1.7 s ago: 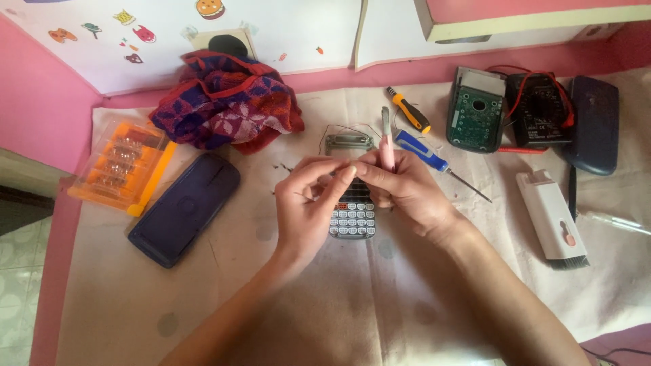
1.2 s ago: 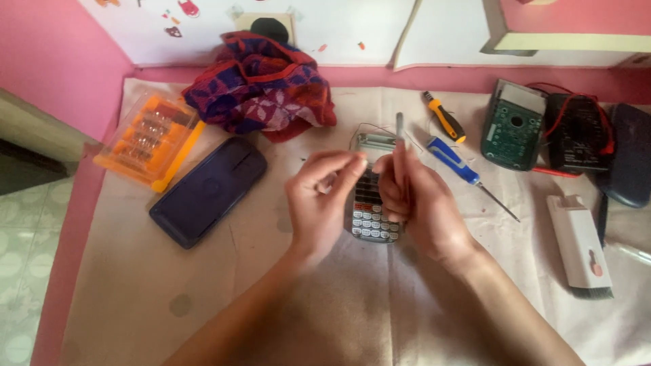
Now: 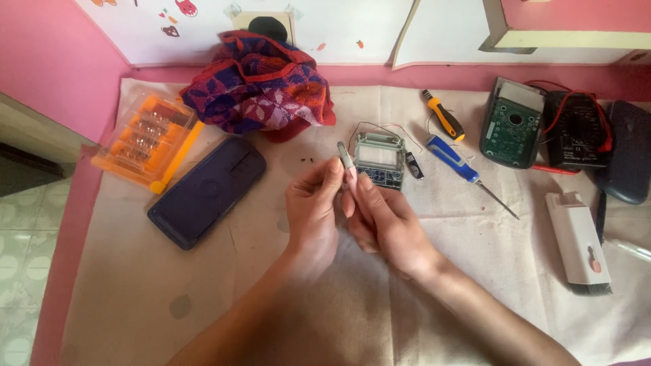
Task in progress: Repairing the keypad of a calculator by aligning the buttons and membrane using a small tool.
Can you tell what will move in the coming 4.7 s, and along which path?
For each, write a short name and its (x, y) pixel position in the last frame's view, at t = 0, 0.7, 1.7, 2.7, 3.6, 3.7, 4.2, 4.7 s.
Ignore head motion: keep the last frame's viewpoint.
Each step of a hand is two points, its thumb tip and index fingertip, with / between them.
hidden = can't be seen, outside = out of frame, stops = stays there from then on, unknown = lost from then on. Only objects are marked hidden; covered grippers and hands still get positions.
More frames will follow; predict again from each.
pink cleaning tool with grey tip: (352, 181) (348, 186) (412, 178) (414, 180) (403, 187) (402, 189) (391, 190) (391, 193)
tiny black calculator button: hidden hidden (371, 175) (371, 176) (372, 188) (370, 191) hidden hidden
left hand: (338, 162)/(348, 165) (318, 153)/(332, 153) (371, 185)/(367, 175) (363, 173)/(368, 180) (374, 188)/(372, 186) (374, 189)/(373, 187) (352, 165)/(351, 169) (344, 157)/(344, 162)
right hand: (364, 174)/(345, 213) (361, 180)/(341, 222) (373, 189)/(378, 179) (381, 179)/(385, 178) (383, 186)/(382, 180) (383, 185)/(382, 181) (389, 188)/(382, 187) (391, 190)/(383, 186)

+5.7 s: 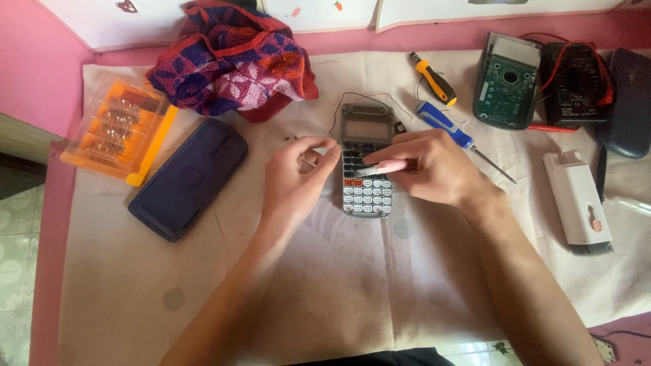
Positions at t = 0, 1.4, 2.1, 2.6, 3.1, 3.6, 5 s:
pink cleaning tool with grey tip: (389, 167) (387, 177) (400, 166) (402, 165) (401, 163) (412, 140) (375, 177)
left hand: (337, 148)/(331, 142) (333, 148)/(329, 144) (340, 153)/(335, 148) (336, 154)/(331, 148) (338, 166)/(339, 155) (343, 164)/(339, 153) (339, 159)/(339, 152)
right hand: (389, 165)/(365, 159) (392, 175)/(369, 168) (401, 164)/(374, 154) (401, 168)/(375, 163) (403, 166)/(375, 159) (420, 150)/(396, 145) (373, 173)/(357, 163)

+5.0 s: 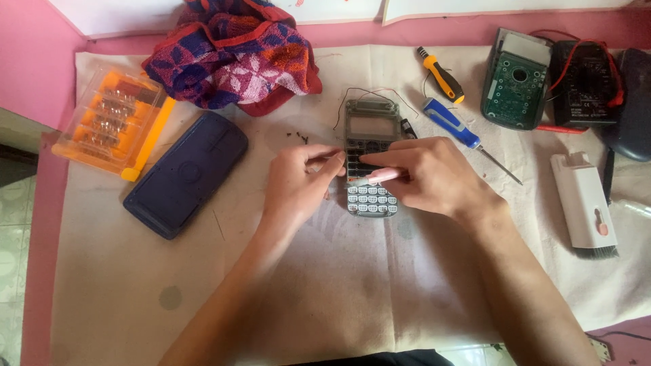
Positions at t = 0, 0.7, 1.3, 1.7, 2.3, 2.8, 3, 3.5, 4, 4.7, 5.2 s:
pink cleaning tool with grey tip: (380, 176) (376, 167) (375, 142) (371, 144) (366, 148) (368, 144) (370, 147) (365, 154) (378, 145) (396, 139) (365, 135)
left hand: (344, 157)/(343, 150) (342, 167)/(344, 149) (346, 164)/(341, 149) (346, 163)/(341, 148) (344, 165)/(341, 150) (346, 165)/(343, 151) (345, 166)/(343, 150) (345, 168)/(345, 152) (349, 163)/(340, 145) (360, 153)/(362, 147) (324, 128)/(339, 125)
right hand: (378, 172)/(362, 161) (384, 171)/(357, 155) (371, 164)/(370, 168) (369, 160)/(370, 162) (367, 152)/(359, 150) (370, 153)/(364, 154) (371, 155)/(367, 151) (374, 156)/(366, 153) (377, 150)/(374, 152) (362, 161)/(360, 158) (376, 144)/(331, 159)

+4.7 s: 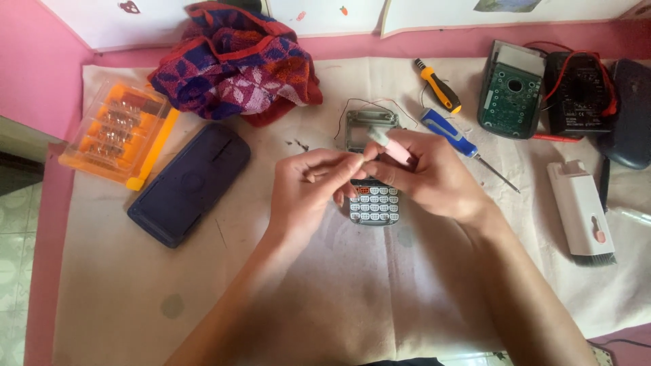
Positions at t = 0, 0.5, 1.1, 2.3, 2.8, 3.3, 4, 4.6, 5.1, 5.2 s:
pink cleaning tool with grey tip: (395, 149) (365, 146) (333, 161) (332, 166) (330, 162) (394, 159) (416, 169) (408, 152) (413, 162) (411, 164)
tiny black calculator button: hidden (328, 137) hidden hidden hidden (336, 145) (371, 165) (365, 159) (369, 166) (368, 167)
left hand: (360, 163)/(362, 157) (324, 140)/(339, 136) (322, 134)/(340, 137) (313, 134)/(327, 132) (312, 141)/(324, 139) (328, 144)/(348, 139) (365, 167)/(370, 190) (364, 164)/(365, 163) (367, 169)/(367, 170) (365, 168)/(367, 169)
right hand: (361, 171)/(360, 168) (375, 155)/(331, 169) (350, 163)/(334, 206) (347, 168)/(334, 208) (347, 165)/(335, 208) (360, 184)/(361, 146) (379, 166)/(381, 161) (359, 164)/(360, 169) (373, 171)/(377, 165) (373, 171)/(378, 167)

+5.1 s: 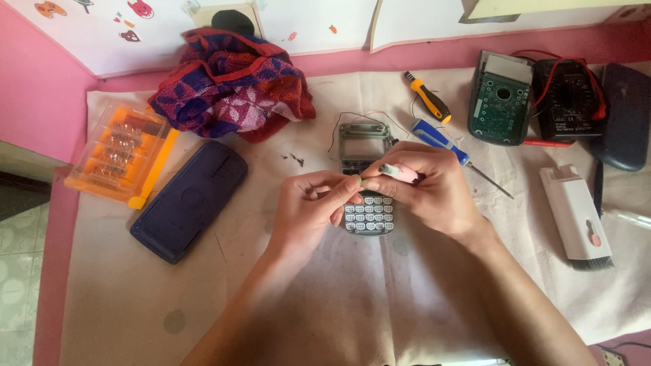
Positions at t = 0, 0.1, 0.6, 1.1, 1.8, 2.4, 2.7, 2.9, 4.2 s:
pink cleaning tool with grey tip: (402, 174) (400, 176) (388, 183) (371, 183) (371, 191) (374, 203) (377, 201) (371, 202) (368, 201)
left hand: (360, 181)/(360, 182) (358, 181)/(360, 181) (357, 180)/(357, 183) (317, 155)/(317, 158) (302, 146)/(305, 153) (313, 150)/(313, 157) (331, 170)/(328, 172) (338, 173)/(333, 179) (342, 175)/(337, 177)
right hand: (364, 184)/(367, 178) (364, 183)/(368, 180) (368, 181)/(365, 178) (365, 181)/(356, 178) (369, 185)/(360, 180) (375, 196)/(360, 188) (376, 194)/(364, 188) (370, 196)/(355, 188) (377, 199)/(355, 184)

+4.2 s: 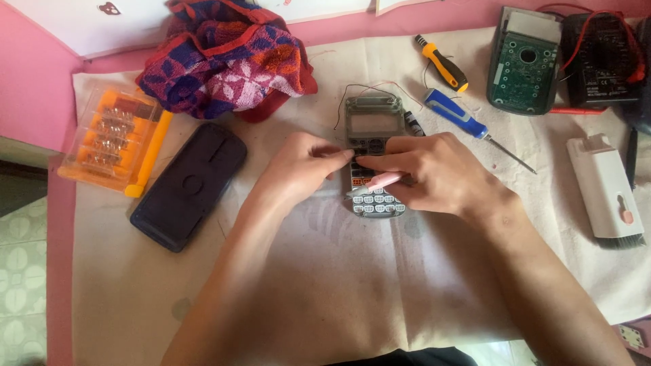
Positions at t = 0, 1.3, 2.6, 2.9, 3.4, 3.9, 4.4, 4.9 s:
pink cleaning tool with grey tip: (378, 182) (365, 172) (411, 125) (417, 118) (381, 165) (435, 123) (420, 126) (419, 122)
calculator front casing with keypad: (375, 157) (377, 156) (379, 157) (379, 157) (379, 157) (379, 157) (376, 156) (360, 147)
tiny black calculator button: hidden hidden (379, 152) (361, 135) hidden hidden hidden hidden
left hand: (349, 154)/(344, 156) (352, 162)/(351, 160) (384, 160)/(375, 134) (358, 139)/(350, 123) (314, 114)/(313, 111) (322, 127)/(319, 123) (344, 139)/(338, 141) (327, 131)/(324, 134)
right hand: (387, 179)/(364, 164) (372, 161)/(364, 157) (380, 150)/(382, 159) (386, 137)/(371, 145) (380, 169)/(358, 149) (428, 143)/(420, 140) (420, 148)/(405, 161) (406, 150)/(395, 165)

